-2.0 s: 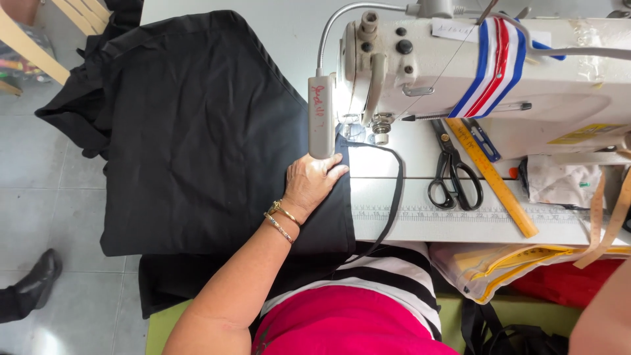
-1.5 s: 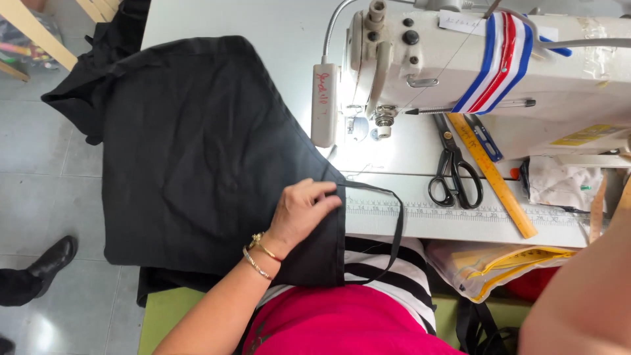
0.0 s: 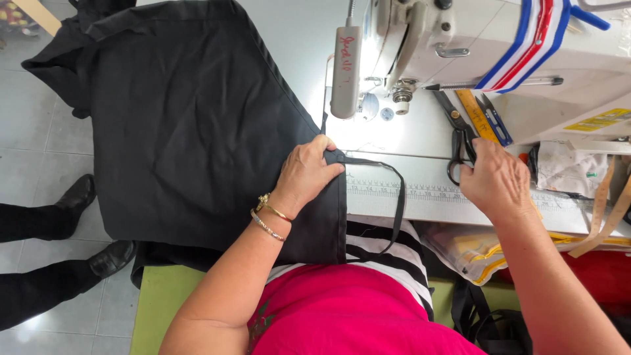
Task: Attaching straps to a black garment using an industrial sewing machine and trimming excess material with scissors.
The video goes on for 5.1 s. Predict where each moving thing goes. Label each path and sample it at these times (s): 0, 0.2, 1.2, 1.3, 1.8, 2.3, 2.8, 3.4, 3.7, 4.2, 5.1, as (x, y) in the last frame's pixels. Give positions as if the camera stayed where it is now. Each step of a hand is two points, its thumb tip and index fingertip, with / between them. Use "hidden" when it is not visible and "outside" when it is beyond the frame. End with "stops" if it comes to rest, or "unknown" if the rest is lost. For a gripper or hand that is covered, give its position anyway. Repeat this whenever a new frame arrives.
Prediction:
black apron garment: (202, 138) (199, 138) (198, 140) (197, 140) (229, 155) (231, 164) (263, 199) (251, 223) (233, 219) (204, 104) (226, 157)
large black scissors: (461, 133) (470, 133) (419, 195) (417, 194) (474, 156) (473, 148) stops
left hand: (338, 168)/(331, 154) (337, 171)/(331, 154) (337, 169)/(328, 157) (336, 169)/(328, 158) (376, 242)/(374, 233) (365, 282)/(378, 270) (147, 208)/(142, 208) (99, 194)/(136, 205) (88, 186)/(106, 210) unknown
right hand: (468, 166)/(479, 142) (479, 167)/(490, 144) (429, 216)/(464, 229) (428, 217)/(460, 228) (469, 192)/(500, 200) (330, 175)/(323, 145) (316, 176)/(309, 160) (346, 202)/(344, 209) (332, 225)/(319, 221) (330, 310)/(299, 282) (355, 214)/(359, 191)

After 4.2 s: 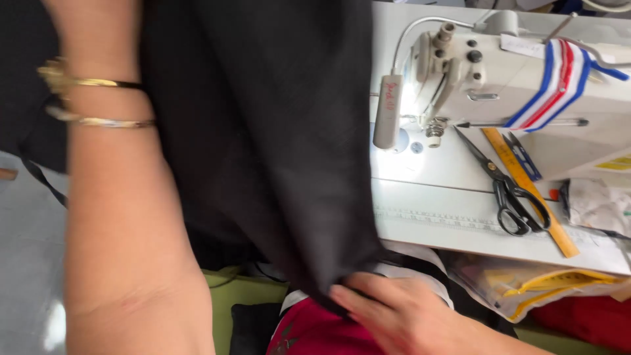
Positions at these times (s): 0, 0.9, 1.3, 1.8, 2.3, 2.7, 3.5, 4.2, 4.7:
black apron garment: (266, 128) (266, 178) (276, 165) (295, 126) (271, 128) (269, 129) (268, 135) stops
long black fabric strap: hidden hidden hidden hidden (171, 183) (238, 157) (252, 172) (253, 171) (250, 180)
right hand: (367, 318)/(337, 290) (384, 237)/(388, 215) (368, 240)/(374, 217) (366, 230)/(365, 205) (351, 221)/(351, 195) (362, 209)/(362, 188) (381, 190)/(383, 172) (374, 191)/(376, 175) (379, 187)/(378, 178)

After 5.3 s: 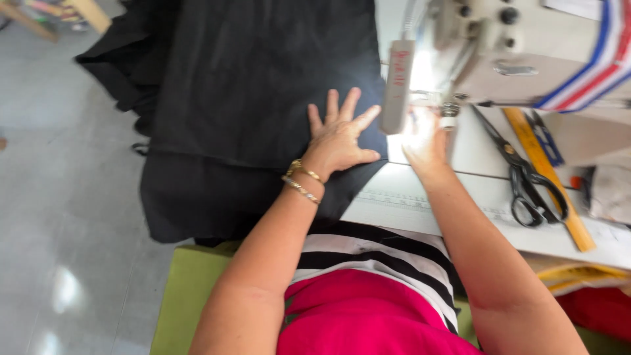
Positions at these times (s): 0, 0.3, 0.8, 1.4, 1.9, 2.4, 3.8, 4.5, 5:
black apron garment: (266, 113) (267, 111) (260, 112) (259, 107) (264, 97) (264, 86) (277, 82) (269, 96) (261, 90)
long black fabric strap: (242, 163) (238, 163) (243, 161) (242, 155) (243, 146) (249, 130) (257, 109) (255, 106) (251, 102)
left hand: (376, 158)/(374, 109) (376, 157)/(376, 107) (374, 158)/(372, 107) (377, 155)/(376, 103) (379, 149)/(379, 109) (387, 124)/(390, 87) (389, 112)/(396, 102) (391, 119)/(399, 102) (384, 119)/(391, 107)
right hand: (407, 117)/(406, 115) (429, 123)/(432, 127) (420, 123)/(428, 102) (413, 129)/(414, 125) (404, 123)/(401, 125) (414, 118)/(420, 114) (417, 106)/(427, 121) (390, 117)/(398, 109) (413, 115)/(418, 112)

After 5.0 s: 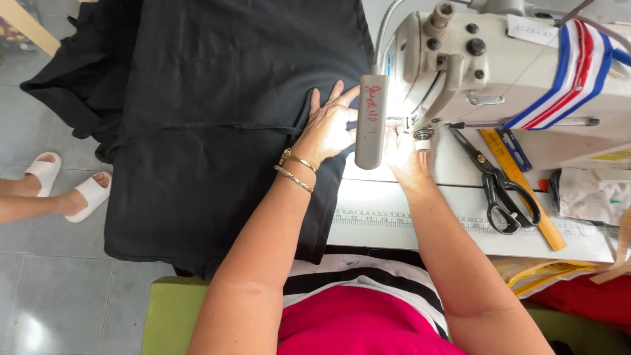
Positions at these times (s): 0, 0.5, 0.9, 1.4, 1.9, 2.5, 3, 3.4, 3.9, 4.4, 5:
black apron garment: (237, 113) (231, 113) (233, 109) (230, 110) (231, 108) (232, 105) (232, 105) (230, 101) (233, 107) (234, 102) (234, 100)
left hand: (364, 134)/(369, 121) (364, 135)/(365, 118) (367, 136)/(369, 118) (365, 137)/(365, 119) (367, 134)/(368, 112) (364, 131)/(365, 104) (361, 124)/(364, 85) (360, 125)/(363, 84) (358, 131)/(361, 99) (354, 123)/(361, 109) (353, 117)/(360, 100)
right hand: (392, 127)/(396, 124) (386, 130)/(397, 122) (388, 128)/(396, 121) (389, 133)/(395, 123) (389, 131)/(394, 123) (393, 135)/(400, 125) (579, 191)/(615, 175) (576, 220)/(575, 188) (577, 218)/(582, 185) (599, 207)/(605, 177) (598, 207)/(604, 177)

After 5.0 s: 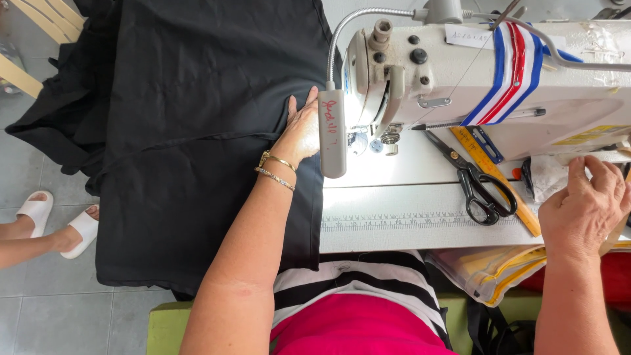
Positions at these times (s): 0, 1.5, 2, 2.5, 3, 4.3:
black apron garment: (215, 123) (216, 138) stops
left hand: (330, 128)/(337, 110) (332, 130)/(339, 96) (335, 129)/(340, 94) (327, 135)/(345, 110) (333, 138)/(341, 135) (338, 138)/(343, 127)

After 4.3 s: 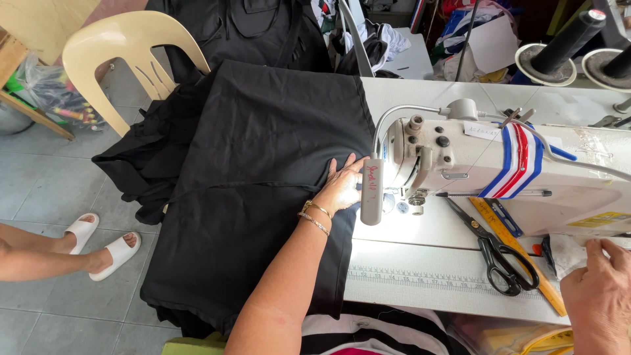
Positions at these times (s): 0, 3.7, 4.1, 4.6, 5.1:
black apron garment: (264, 184) (265, 186) (262, 193) (260, 200) (262, 194)
long black fabric strap: (259, 183) (248, 211) (244, 228) (232, 235) (242, 273)
left hand: (366, 195)/(371, 187) (364, 236)/(369, 205) (357, 248)/(365, 226) (289, 244)/(289, 240) (388, 291)/(379, 295)

